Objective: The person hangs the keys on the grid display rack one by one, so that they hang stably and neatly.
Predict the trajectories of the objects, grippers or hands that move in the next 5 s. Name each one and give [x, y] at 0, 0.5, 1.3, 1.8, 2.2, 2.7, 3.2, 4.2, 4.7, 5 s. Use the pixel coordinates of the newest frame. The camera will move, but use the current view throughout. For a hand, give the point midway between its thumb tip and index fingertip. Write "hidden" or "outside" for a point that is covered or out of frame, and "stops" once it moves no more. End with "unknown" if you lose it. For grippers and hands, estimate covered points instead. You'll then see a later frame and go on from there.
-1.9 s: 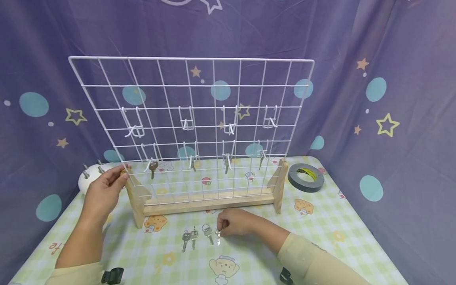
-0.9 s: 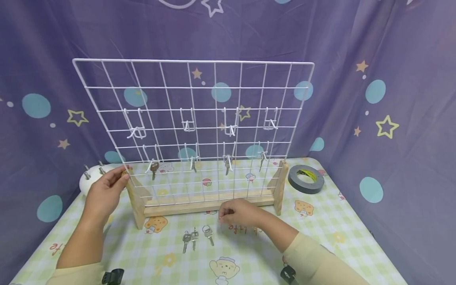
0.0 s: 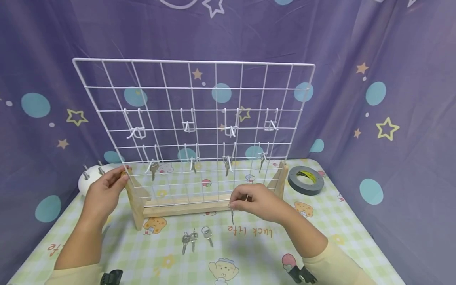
silver key with ring: [232, 215] [252, 192] [278, 144] [275, 140] [272, 137] [271, 135] [270, 132] stops
right hand: [225, 206] [249, 184] [277, 134] [273, 131] [271, 129] [269, 124] [269, 124] [260, 165] [228, 205] [219, 215]

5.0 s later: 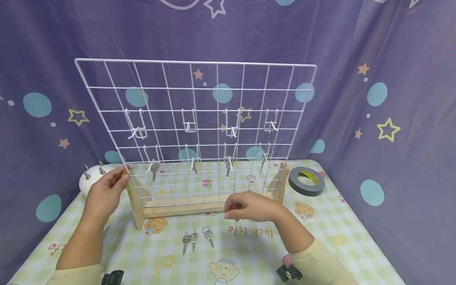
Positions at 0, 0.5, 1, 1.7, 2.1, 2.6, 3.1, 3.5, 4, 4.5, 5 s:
silver key with large ring: [209, 235] [209, 235] [209, 236] [209, 236] [210, 237] [212, 235] [215, 222] [203, 222] stops
right hand: [220, 215] [206, 222] [199, 230] [200, 231] [203, 233] [207, 228] [210, 219] [209, 218] [194, 220] [194, 222] [196, 224]

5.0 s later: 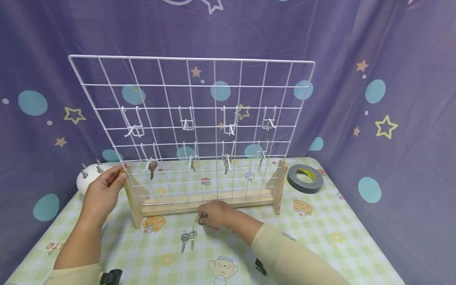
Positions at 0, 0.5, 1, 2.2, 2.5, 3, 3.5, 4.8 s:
silver key with large ring: [201, 219] [205, 214] [206, 209] [232, 167] [233, 152] [234, 146] [232, 142] [231, 138]
right hand: [194, 223] [199, 214] [201, 205] [229, 158] [232, 143] [229, 137] [228, 133] [230, 141]

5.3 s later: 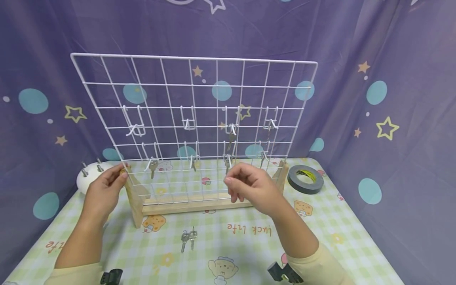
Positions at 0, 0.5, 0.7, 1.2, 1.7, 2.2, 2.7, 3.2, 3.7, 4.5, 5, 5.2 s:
silver key with ring: [193, 237] [193, 237] [193, 237] [193, 239] [192, 240] [193, 239] [193, 238] [191, 234] [189, 218] [186, 192] [188, 163] [189, 155]
right hand: [221, 183] [193, 210] [187, 216] [186, 230] [187, 232] [190, 231] [190, 232] [187, 227] [183, 211] [183, 186] [185, 155] [185, 145]

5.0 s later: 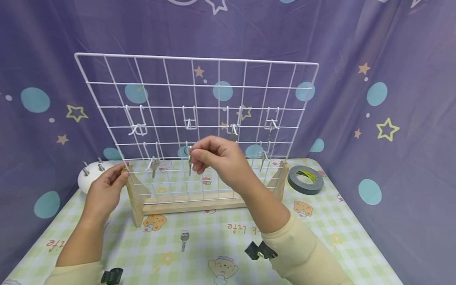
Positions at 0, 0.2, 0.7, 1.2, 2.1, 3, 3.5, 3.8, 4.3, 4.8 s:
silver key with ring: [190, 162] [191, 154] [189, 143] [187, 142] [190, 136] stops
right hand: [187, 154] [187, 145] [184, 135] [183, 133] [185, 127] [183, 142] [184, 178] [185, 199] [186, 213] [179, 225]

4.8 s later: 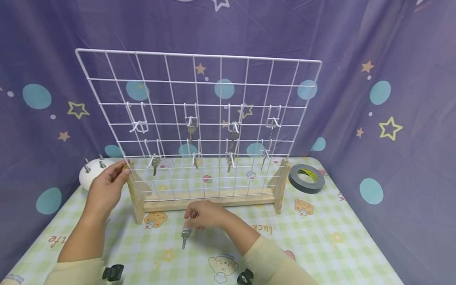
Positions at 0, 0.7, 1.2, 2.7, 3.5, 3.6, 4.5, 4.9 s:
dark silver key with ring: [185, 236] [184, 237] [186, 236] [170, 208] [141, 167] [140, 164] [134, 145] [129, 143]
right hand: [180, 223] [179, 231] [182, 232] [163, 200] [135, 158] [134, 155] [129, 136] [126, 135]

